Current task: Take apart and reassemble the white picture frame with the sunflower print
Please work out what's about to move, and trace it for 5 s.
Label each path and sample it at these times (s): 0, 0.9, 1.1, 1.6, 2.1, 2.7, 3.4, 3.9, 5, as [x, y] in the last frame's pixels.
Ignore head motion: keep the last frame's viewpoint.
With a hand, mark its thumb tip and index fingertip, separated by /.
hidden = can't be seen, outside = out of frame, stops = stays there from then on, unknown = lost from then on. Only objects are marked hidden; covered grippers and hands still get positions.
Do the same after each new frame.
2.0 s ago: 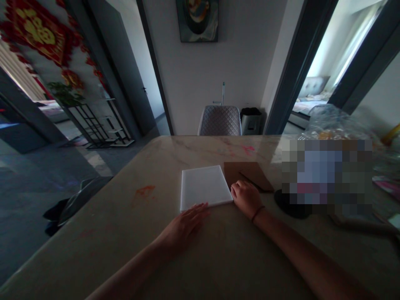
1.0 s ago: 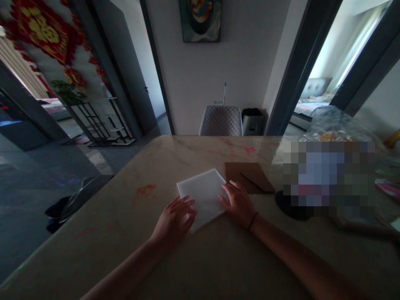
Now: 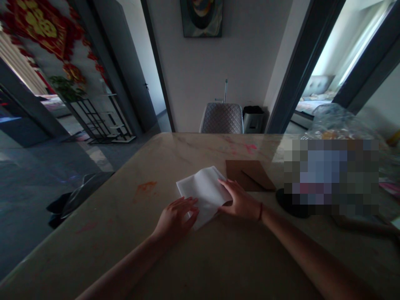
sunflower print: [204, 192] [203, 191] [203, 190] [202, 190] [203, 183] [202, 182] [202, 175] [212, 166] [223, 157]
left hand: [196, 212]/[198, 212] [192, 211]/[196, 211] [200, 223]/[200, 230] [190, 194]/[193, 200] [193, 199]/[192, 198] [188, 195]/[188, 197] [191, 205]/[202, 190] [192, 199]/[172, 176] [191, 200]/[189, 187]
right hand: [219, 209]/[218, 181] [225, 191]/[214, 185] [225, 189]/[216, 182] [223, 194]/[213, 187] [232, 184]/[232, 171] [226, 185]/[225, 188] [223, 185]/[222, 188] [232, 179]/[229, 179] [240, 172]/[240, 176]

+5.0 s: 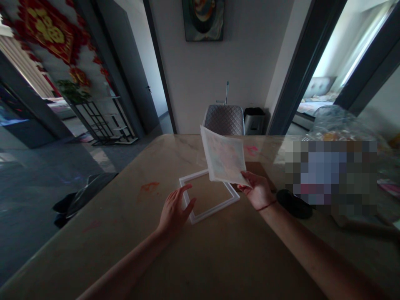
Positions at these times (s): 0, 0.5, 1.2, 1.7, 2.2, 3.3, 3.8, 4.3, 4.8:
sunflower print: [224, 157] [219, 187] [235, 157] [233, 161] [233, 163] [229, 169] [229, 171] [230, 174] [235, 170]
left hand: [193, 200]/[191, 188] [190, 196]/[176, 177] [183, 194]/[186, 192] [195, 217]/[204, 204] [187, 206]/[194, 191] [197, 208]/[197, 198] [194, 207]/[196, 195] stops
right hand: [241, 173]/[241, 177] [239, 176]/[237, 177] [252, 168]/[255, 173] [251, 171]/[254, 174] [251, 172]/[252, 174] [246, 176]/[248, 178] [245, 174]/[249, 177] [246, 175]/[248, 175] [250, 176]/[251, 175]

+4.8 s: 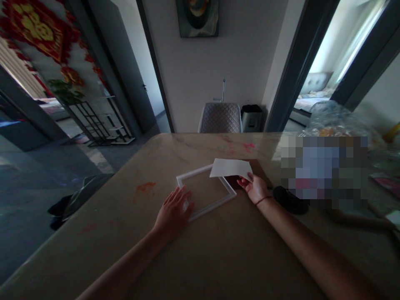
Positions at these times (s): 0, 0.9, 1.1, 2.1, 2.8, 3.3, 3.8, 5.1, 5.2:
sunflower print: [231, 168] [215, 164] [203, 167] [192, 179] [181, 175] [197, 183] [208, 187] [204, 186] [204, 186]
left hand: [191, 205]/[191, 194] [189, 200]/[183, 183] [185, 196]/[181, 183] [175, 205]/[188, 183] [177, 191]/[180, 184] [188, 199]/[186, 188] [187, 195]/[187, 196] [183, 199]/[182, 190] [184, 199]/[182, 190]
right hand: [247, 174]/[247, 173] [230, 176]/[228, 169] [226, 181]/[222, 173] [211, 199]/[205, 192] [212, 193]/[209, 196] [220, 184]/[216, 184] [227, 176]/[225, 182] [227, 181]/[223, 185] [226, 182]/[223, 186]

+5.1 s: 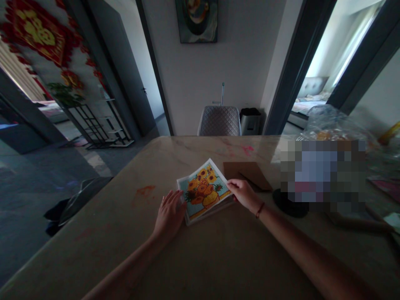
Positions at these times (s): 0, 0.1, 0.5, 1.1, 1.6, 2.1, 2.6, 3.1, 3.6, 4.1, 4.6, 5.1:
white picture frame: [206, 196] [206, 196] [205, 196] [205, 195] [205, 194] [209, 194] [211, 194] [212, 194] [217, 198] [217, 196] stops
sunflower print: [204, 189] [204, 189] [204, 192] [204, 194] [205, 194] [209, 194] [211, 193] [210, 195] [216, 197] [217, 196] [214, 201] [216, 202]
brown backing board with stand: [246, 176] [246, 176] [246, 176] [246, 176] [246, 176] [245, 176] [249, 163] [225, 171] [239, 164] [236, 167] [219, 183] [216, 193]
left hand: [183, 202]/[182, 193] [185, 203]/[182, 193] [185, 203]/[184, 193] [185, 203]/[185, 193] [185, 203]/[185, 193] [194, 208]/[190, 192] [199, 216]/[189, 193] [200, 215]/[186, 187] [202, 217]/[193, 194] [205, 227]/[193, 193] [204, 223]/[192, 192] [202, 222]/[193, 193]
right hand: [227, 184]/[223, 188] [226, 185]/[223, 189] [225, 191]/[224, 194] [225, 194]/[224, 191] [238, 180]/[235, 179] [250, 178]/[249, 171] [257, 170]/[254, 162] [242, 177]/[232, 166] [242, 172]/[236, 172] [245, 173]/[238, 166] [234, 183]/[225, 178] [224, 191]/[223, 186]

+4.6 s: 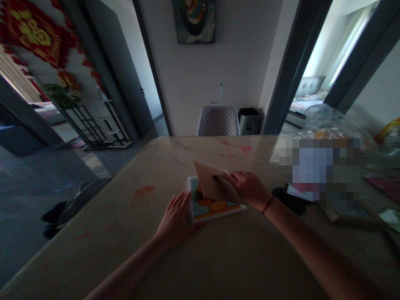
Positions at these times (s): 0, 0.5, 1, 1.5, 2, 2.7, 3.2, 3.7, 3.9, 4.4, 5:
sunflower print: [214, 201] [215, 202] [216, 203] [217, 205] [217, 210] hidden hidden hidden hidden hidden hidden
brown backing board with stand: [218, 182] [215, 193] [216, 191] [217, 176] [219, 183] [217, 193] [217, 192] [215, 195] [217, 195] [218, 193] [210, 192]
left hand: [204, 223]/[192, 192] [202, 222]/[193, 193] [203, 221]/[195, 195] [203, 220]/[196, 195] [204, 220]/[196, 195] [203, 220]/[198, 197] [203, 220]/[197, 196] [205, 225]/[197, 197] [203, 221]/[197, 198] [202, 220]/[202, 201] [189, 205]/[188, 194]
right hand: [233, 182]/[224, 178] [223, 191]/[222, 186] [223, 189]/[223, 186] [228, 177]/[228, 172] [227, 180]/[228, 177] [223, 190]/[224, 189] [223, 192]/[224, 190] [223, 196]/[223, 192] [225, 187]/[223, 181] [236, 178]/[234, 169] [237, 180]/[235, 178]

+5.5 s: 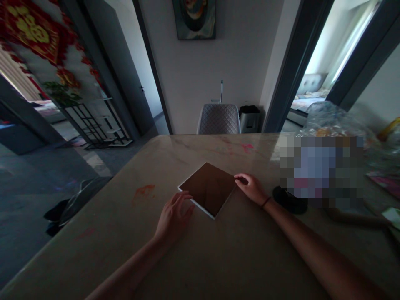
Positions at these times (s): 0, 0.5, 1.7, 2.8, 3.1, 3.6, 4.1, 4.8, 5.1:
left hand: [192, 206]/[192, 199] [198, 209]/[191, 193] [178, 203]/[182, 204] [196, 207]/[189, 190] [198, 211]/[189, 191] [196, 209]/[189, 190] stops
right hand: [236, 180]/[234, 178] [234, 183]/[231, 186] [231, 186]/[226, 185] [223, 195]/[217, 195] [233, 185]/[229, 182] [232, 187]/[228, 181] [231, 186]/[228, 182] [230, 182]/[227, 184] [230, 183]/[228, 185]

